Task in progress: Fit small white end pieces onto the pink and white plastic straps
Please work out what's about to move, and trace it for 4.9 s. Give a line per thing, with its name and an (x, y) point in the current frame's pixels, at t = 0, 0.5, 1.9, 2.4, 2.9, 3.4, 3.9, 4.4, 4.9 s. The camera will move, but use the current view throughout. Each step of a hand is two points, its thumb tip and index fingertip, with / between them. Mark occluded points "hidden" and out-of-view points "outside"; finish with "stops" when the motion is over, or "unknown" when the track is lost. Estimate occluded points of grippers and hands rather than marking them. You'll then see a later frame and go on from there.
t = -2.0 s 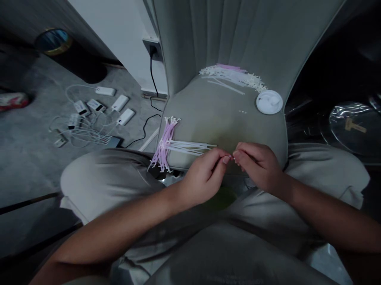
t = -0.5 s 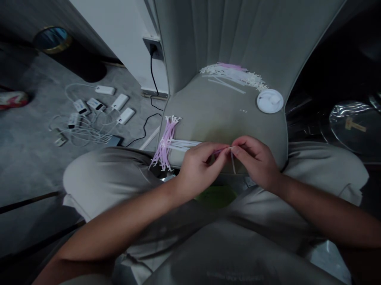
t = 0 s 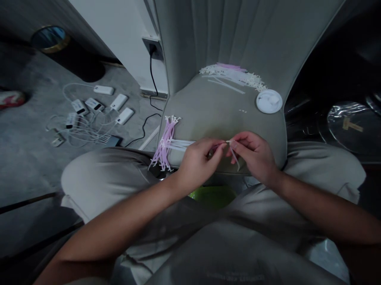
pink plastic strap: (235, 158) hidden hidden hidden (233, 125) (231, 140) (232, 142) (234, 143) hidden
small white end piece: (228, 142) (231, 128) (227, 122) (230, 124) (227, 120) (222, 131) (227, 135) (225, 134) (225, 137)
left hand: (224, 147)/(225, 145) (205, 127)/(207, 128) (195, 134)/(200, 130) (198, 136)/(203, 132) (205, 133)/(208, 132) (219, 137)/(221, 135) (224, 141)/(224, 140) (220, 139)/(221, 142) (222, 142)/(224, 146)
right hand: (230, 141)/(230, 143) (232, 126)/(231, 127) (228, 121)/(229, 123) (231, 123)/(231, 125) (228, 119)/(229, 121) (222, 129)/(224, 131) (225, 134)/(231, 145) (225, 132)/(228, 145) (226, 133)/(227, 146)

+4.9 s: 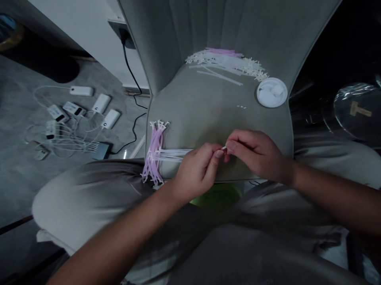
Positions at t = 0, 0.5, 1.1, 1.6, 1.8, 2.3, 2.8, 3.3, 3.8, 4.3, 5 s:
right hand: (225, 144)/(227, 159) (223, 144)/(226, 158) (222, 144)/(226, 158) (222, 146)/(230, 158) (223, 143)/(229, 157) (222, 144)/(230, 159) (226, 142)/(229, 159) (225, 150)/(227, 161) (223, 154)/(223, 162) (223, 150)/(224, 159) (220, 148)/(227, 157)

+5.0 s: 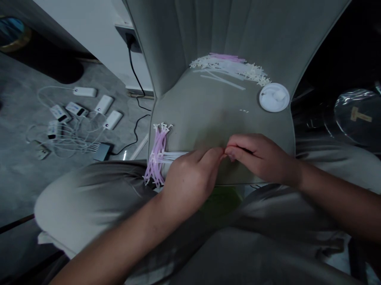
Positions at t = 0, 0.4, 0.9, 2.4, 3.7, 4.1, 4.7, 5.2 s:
right hand: (224, 152)/(231, 161) (225, 156)/(232, 165) (230, 148)/(235, 162) (230, 147)/(232, 159) (229, 147)/(233, 161) (230, 146)/(234, 160) (229, 147)/(234, 160) (228, 150)/(235, 162)

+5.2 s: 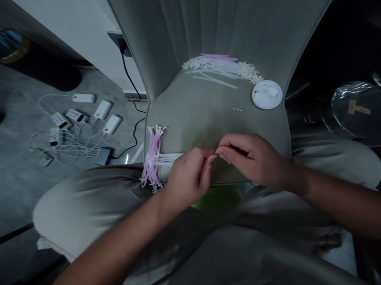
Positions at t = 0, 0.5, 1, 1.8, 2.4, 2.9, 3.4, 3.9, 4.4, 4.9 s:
small white end piece: (217, 154) hidden hidden (220, 149) stops
left hand: (212, 159)/(214, 159) (214, 163)/(217, 156) (218, 170)/(220, 168) (214, 156)/(218, 153) (217, 160)/(222, 156) (217, 157)/(217, 154) stops
right hand: (217, 149)/(225, 161) (219, 151)/(225, 163) (220, 161)/(225, 171) (222, 144)/(227, 160) stops

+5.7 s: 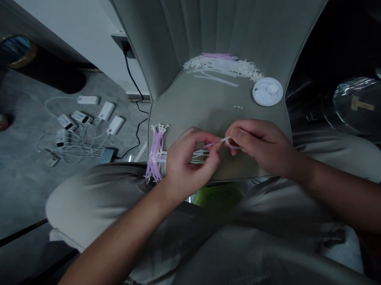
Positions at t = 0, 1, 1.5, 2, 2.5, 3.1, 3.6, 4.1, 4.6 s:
pink plastic strap: (233, 146) (234, 148) (232, 147) hidden hidden hidden hidden (247, 171) (223, 169)
pink plastic strap: (211, 144) (217, 147) (213, 148) (216, 147) (216, 147) (216, 148) (216, 149) (211, 147) (208, 157)
left hand: (220, 148)/(220, 146) (225, 150)/(225, 148) (223, 149)/(221, 148) (226, 147)/(225, 147) (228, 149)/(227, 147) (225, 150)/(225, 149) (224, 151)/(226, 147) (216, 152)/(216, 141) (219, 161)/(220, 150)
right hand: (227, 132)/(233, 151) (227, 135)/(236, 156) (225, 135)/(235, 157) (227, 135)/(237, 158) (229, 135)/(238, 159) (225, 138)/(236, 159) (226, 136)/(228, 155) (223, 154)/(222, 166) (215, 151)/(214, 163)

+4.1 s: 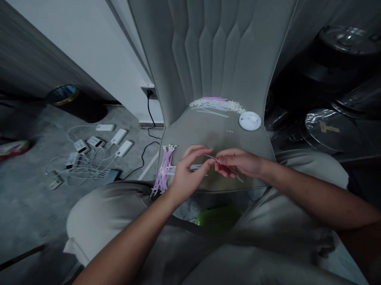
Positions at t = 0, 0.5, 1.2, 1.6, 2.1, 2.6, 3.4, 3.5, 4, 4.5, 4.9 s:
pink plastic strap: (233, 172) (216, 169) (187, 163) (166, 154) (155, 156) (151, 162) (157, 156) (156, 157) (195, 167) (226, 178) (223, 184)
pink plastic strap: (208, 157) (207, 164) (194, 135) (183, 134) (158, 118) (130, 132) (136, 142) (136, 138) (182, 148) (210, 159) (207, 165)
small white end piece: hidden hidden (171, 141) hidden hidden hidden (154, 132) (154, 132) (200, 152) hidden hidden
pink plastic strap: hidden hidden hidden hidden hidden hidden (215, 90) (212, 90) (230, 148) (230, 159) (227, 165)
left hand: (212, 160)/(212, 152) (215, 167)/(215, 159) (171, 144)/(175, 141) (161, 139)/(164, 136) (139, 134)/(148, 130) (146, 137)/(152, 131) (147, 131)/(153, 130) (148, 131)/(155, 130) (198, 151)/(199, 153) (228, 169)/(226, 168) (226, 176)/(224, 174)
right hand: (217, 160)/(217, 170) (212, 159)/(211, 170) (225, 135)/(228, 145) (225, 130)/(226, 139) (224, 110)/(223, 115) (205, 101)/(207, 96) (210, 82)/(213, 80) (216, 79)/(218, 81) (231, 130)/(235, 137) (232, 144)/(234, 152) (221, 140)/(220, 138)

